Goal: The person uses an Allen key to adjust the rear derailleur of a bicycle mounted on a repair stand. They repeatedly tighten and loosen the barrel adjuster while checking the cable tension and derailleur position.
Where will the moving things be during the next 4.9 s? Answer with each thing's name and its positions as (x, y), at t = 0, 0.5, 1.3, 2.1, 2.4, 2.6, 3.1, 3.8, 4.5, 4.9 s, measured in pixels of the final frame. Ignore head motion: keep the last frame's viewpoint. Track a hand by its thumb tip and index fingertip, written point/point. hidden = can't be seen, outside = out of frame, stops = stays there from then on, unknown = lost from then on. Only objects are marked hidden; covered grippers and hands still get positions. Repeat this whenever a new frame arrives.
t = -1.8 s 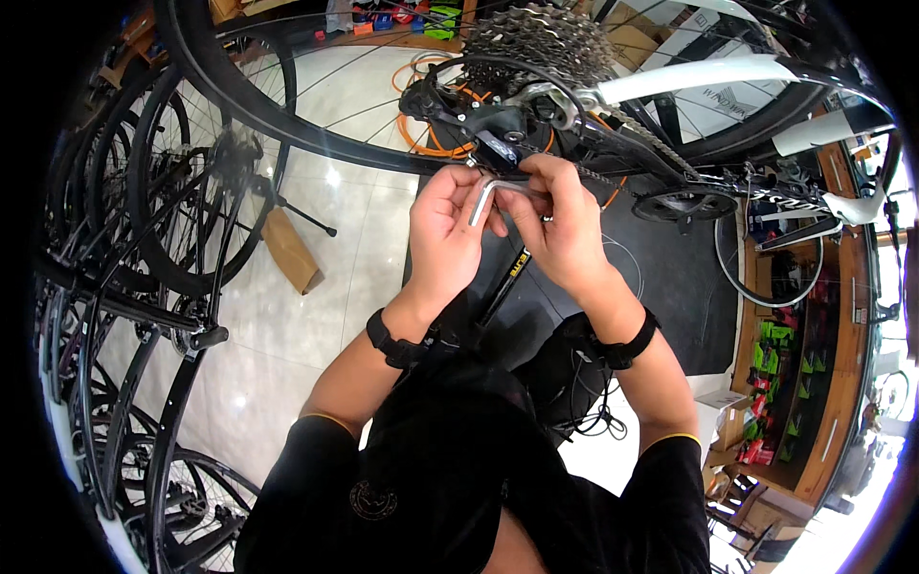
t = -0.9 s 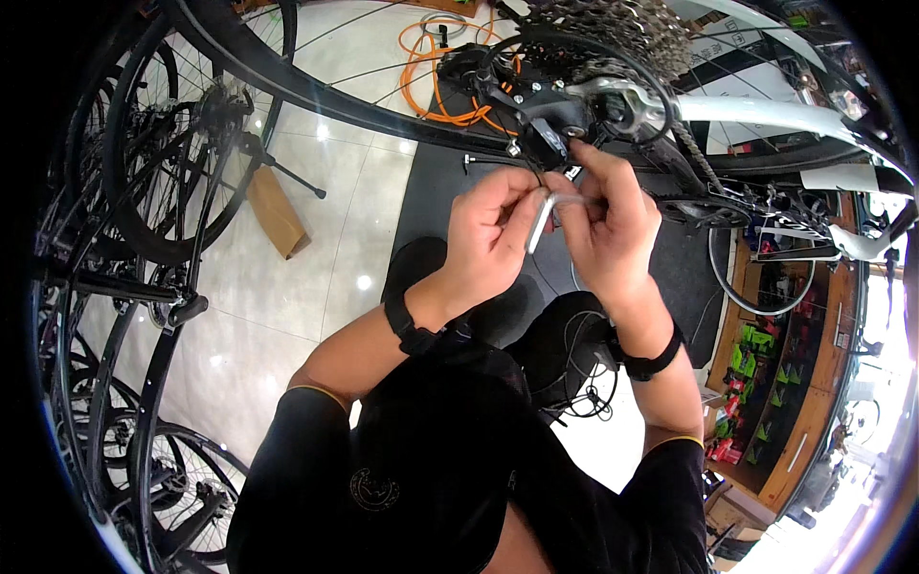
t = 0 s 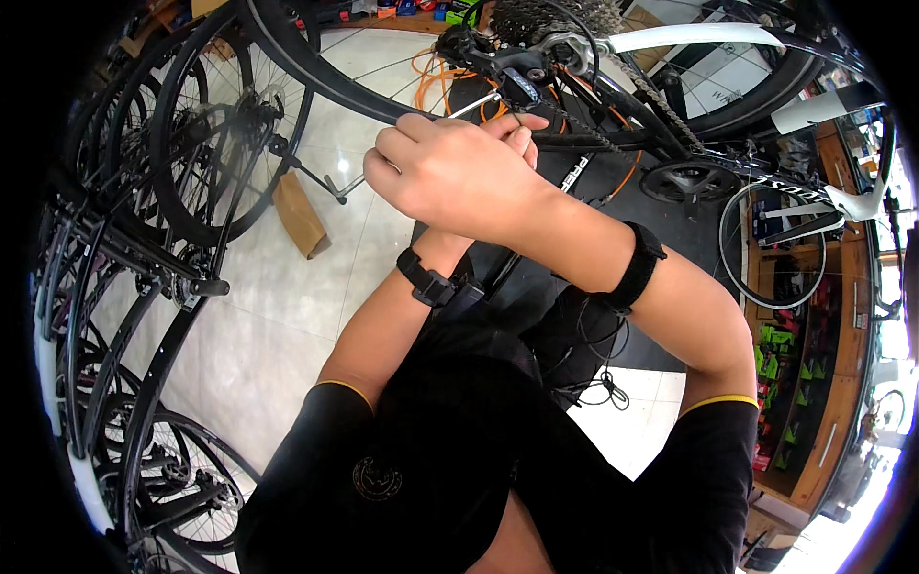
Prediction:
silver L-shaped Allen key: (457, 115) (461, 117) (461, 126) (458, 127) (439, 136) (440, 138) (443, 133) (447, 125) (440, 118) (439, 125)
left hand: (531, 128)/(547, 126) (531, 128)/(548, 126) (530, 138)/(545, 130) (526, 134)/(539, 129) (528, 132)/(545, 127) (531, 137)/(548, 130) (529, 160)/(538, 136) (342, 193)/(358, 173) (360, 191)/(355, 180) (338, 205)/(379, 218)
right hand: (419, 175)/(411, 167) (412, 176)/(408, 168) (402, 198)/(390, 195) (378, 227)/(390, 212) (368, 216)/(367, 208) (375, 216)/(366, 206) (369, 211)/(382, 199) (405, 191)/(395, 174) (400, 189)/(397, 177) (407, 193)/(403, 181)

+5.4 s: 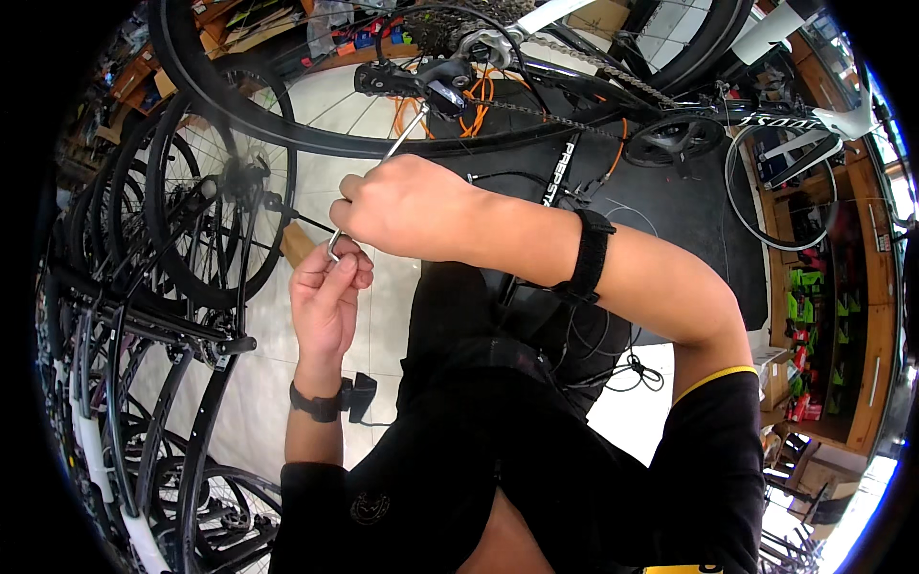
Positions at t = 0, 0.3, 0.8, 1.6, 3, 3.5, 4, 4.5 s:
silver L-shaped Allen key: (392, 152) (393, 146) (395, 147) (428, 172) (432, 165) (434, 163) (433, 157) (431, 169)
left hand: (342, 258)/(355, 246) (338, 256)/(350, 235) (356, 253)/(359, 246) (393, 176)/(411, 164) (395, 133)/(416, 142) (399, 128)/(419, 138) (469, 171)/(440, 129) (441, 158)/(412, 140)
right hand: (374, 226)/(369, 217) (368, 219)/(366, 209) (376, 220)/(371, 210) (458, 188)/(453, 175) (464, 196)/(451, 192) (452, 190)/(453, 194) (485, 189)/(485, 184) (508, 184)/(506, 178)

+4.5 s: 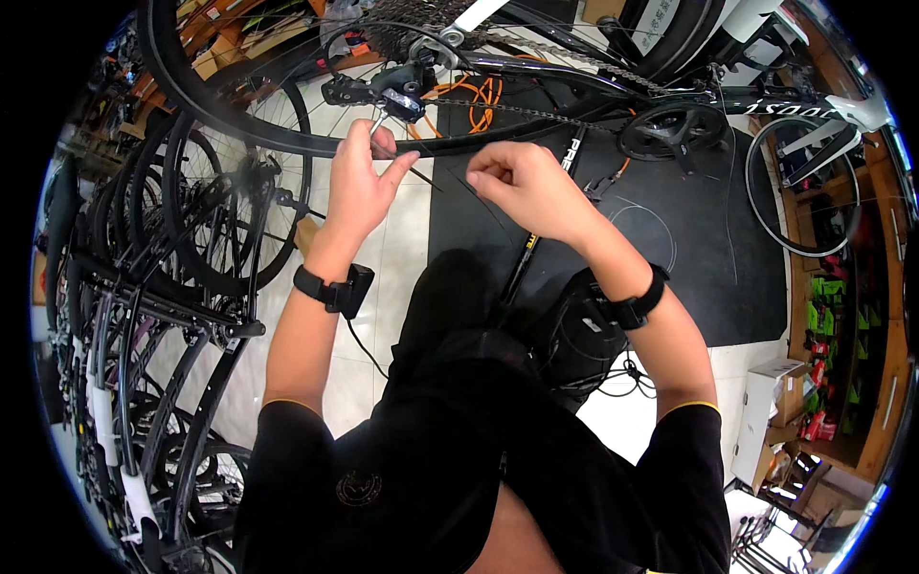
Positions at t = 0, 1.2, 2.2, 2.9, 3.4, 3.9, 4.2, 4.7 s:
silver L-shaped Allen key: (406, 166) (403, 157) (402, 156) (394, 137) (381, 134) (380, 169) (359, 314) (410, 421)
left hand: (417, 155)/(387, 140) (413, 164)/(395, 140) (388, 151)/(430, 169) (376, 132)/(383, 132) (365, 132)/(381, 148) (374, 179)/(371, 190) (366, 290)/(356, 299) (416, 373)/(403, 386)
right hand: (477, 179)/(478, 173) (391, 82)/(396, 117) (394, 74)/(407, 115) (389, 72)/(394, 107) (437, 172)/(458, 179) (655, 351)/(649, 349) (776, 429)/(760, 433) (906, 319)/(894, 333)

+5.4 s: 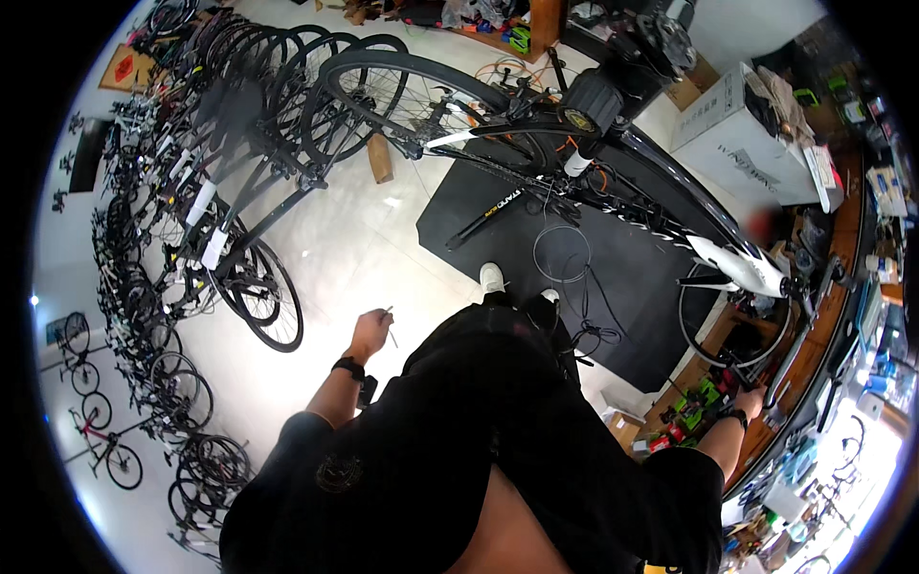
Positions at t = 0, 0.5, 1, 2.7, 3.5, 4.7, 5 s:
silver L-shaped Allen key: (391, 329) (415, 321) (421, 320) hidden hidden hidden hidden
left hand: (391, 315)/(388, 319) (412, 310)/(410, 314) (419, 309)/(417, 314) (485, 199)/(484, 188) (485, 196)/(483, 188) (484, 187)/(483, 188) (484, 185)/(481, 179)
right hand: (743, 383)/(761, 384) (760, 382)/(754, 381) (762, 379)/(747, 393) (725, 412)/(734, 408) (739, 416)/(737, 416) (746, 417)/(740, 414) (744, 407)/(737, 409)

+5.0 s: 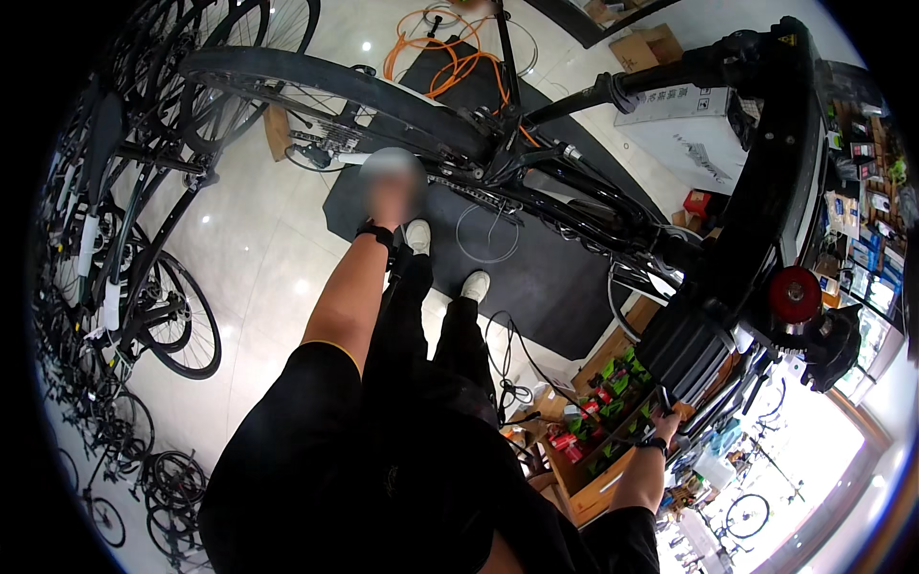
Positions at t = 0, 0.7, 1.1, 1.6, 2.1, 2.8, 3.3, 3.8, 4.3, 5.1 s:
silver L-shaped Allen key: hidden hidden hidden (255, 416) (238, 343) (303, 191) (306, 169) (320, 163) (317, 165) (334, 172)
left hand: (408, 177)/(405, 167) (405, 172)/(405, 175) (358, 241)/(359, 235) (277, 389)/(287, 385) (220, 294)/(237, 300) (294, 167)/(304, 157) (302, 153)/(309, 141) (315, 150)/(320, 139) (313, 153)/(317, 141) (318, 152)/(324, 145)
right hand: (679, 404)/(671, 404) (682, 407)/(667, 407) (588, 379)/(596, 373) (367, 410)/(365, 381) (244, 343)/(241, 344) (300, 255)/(295, 248) (304, 318)/(291, 315) (352, 270)/(341, 259) (364, 269)/(360, 256) (345, 242)/(341, 226)

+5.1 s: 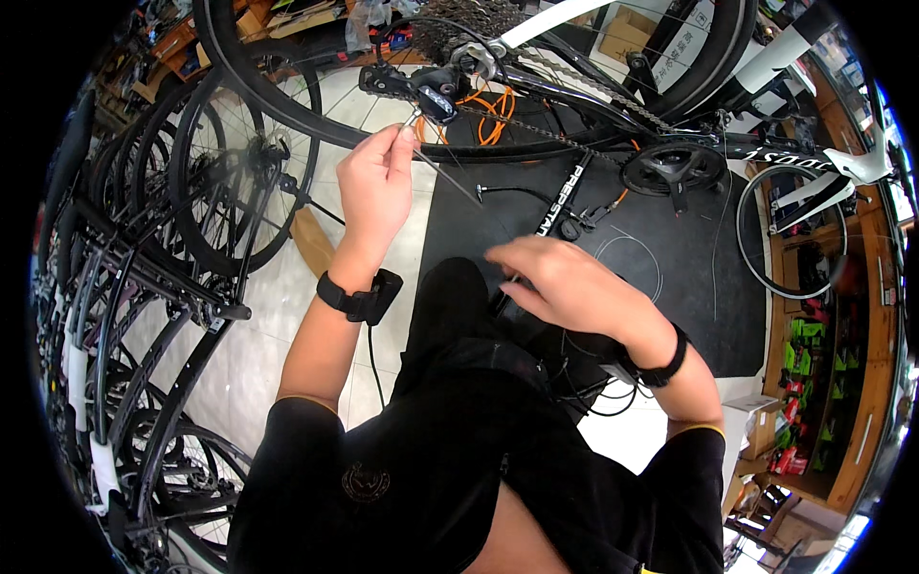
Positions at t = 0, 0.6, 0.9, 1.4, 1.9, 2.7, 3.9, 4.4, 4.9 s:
silver L-shaped Allen key: (442, 172) (432, 169) (435, 166) (447, 161) (399, 139) (376, 184) (372, 178) (373, 169) (367, 164)
left hand: (408, 132)/(411, 131) (413, 125)/(420, 134) (416, 120)/(436, 133) (425, 118)/(447, 132) (400, 122)/(410, 129) (330, 229)/(344, 227) (315, 221)/(323, 218) (335, 227)/(342, 219) (320, 212)/(340, 220)
right hand: (515, 285)/(498, 252) (431, 220)/(446, 188) (441, 225)/(463, 200) (488, 234)/(491, 206) (393, 128)/(406, 103) (385, 161)/(371, 177) (391, 144)/(375, 159) (379, 157)/(381, 167) (446, 131)/(452, 145)

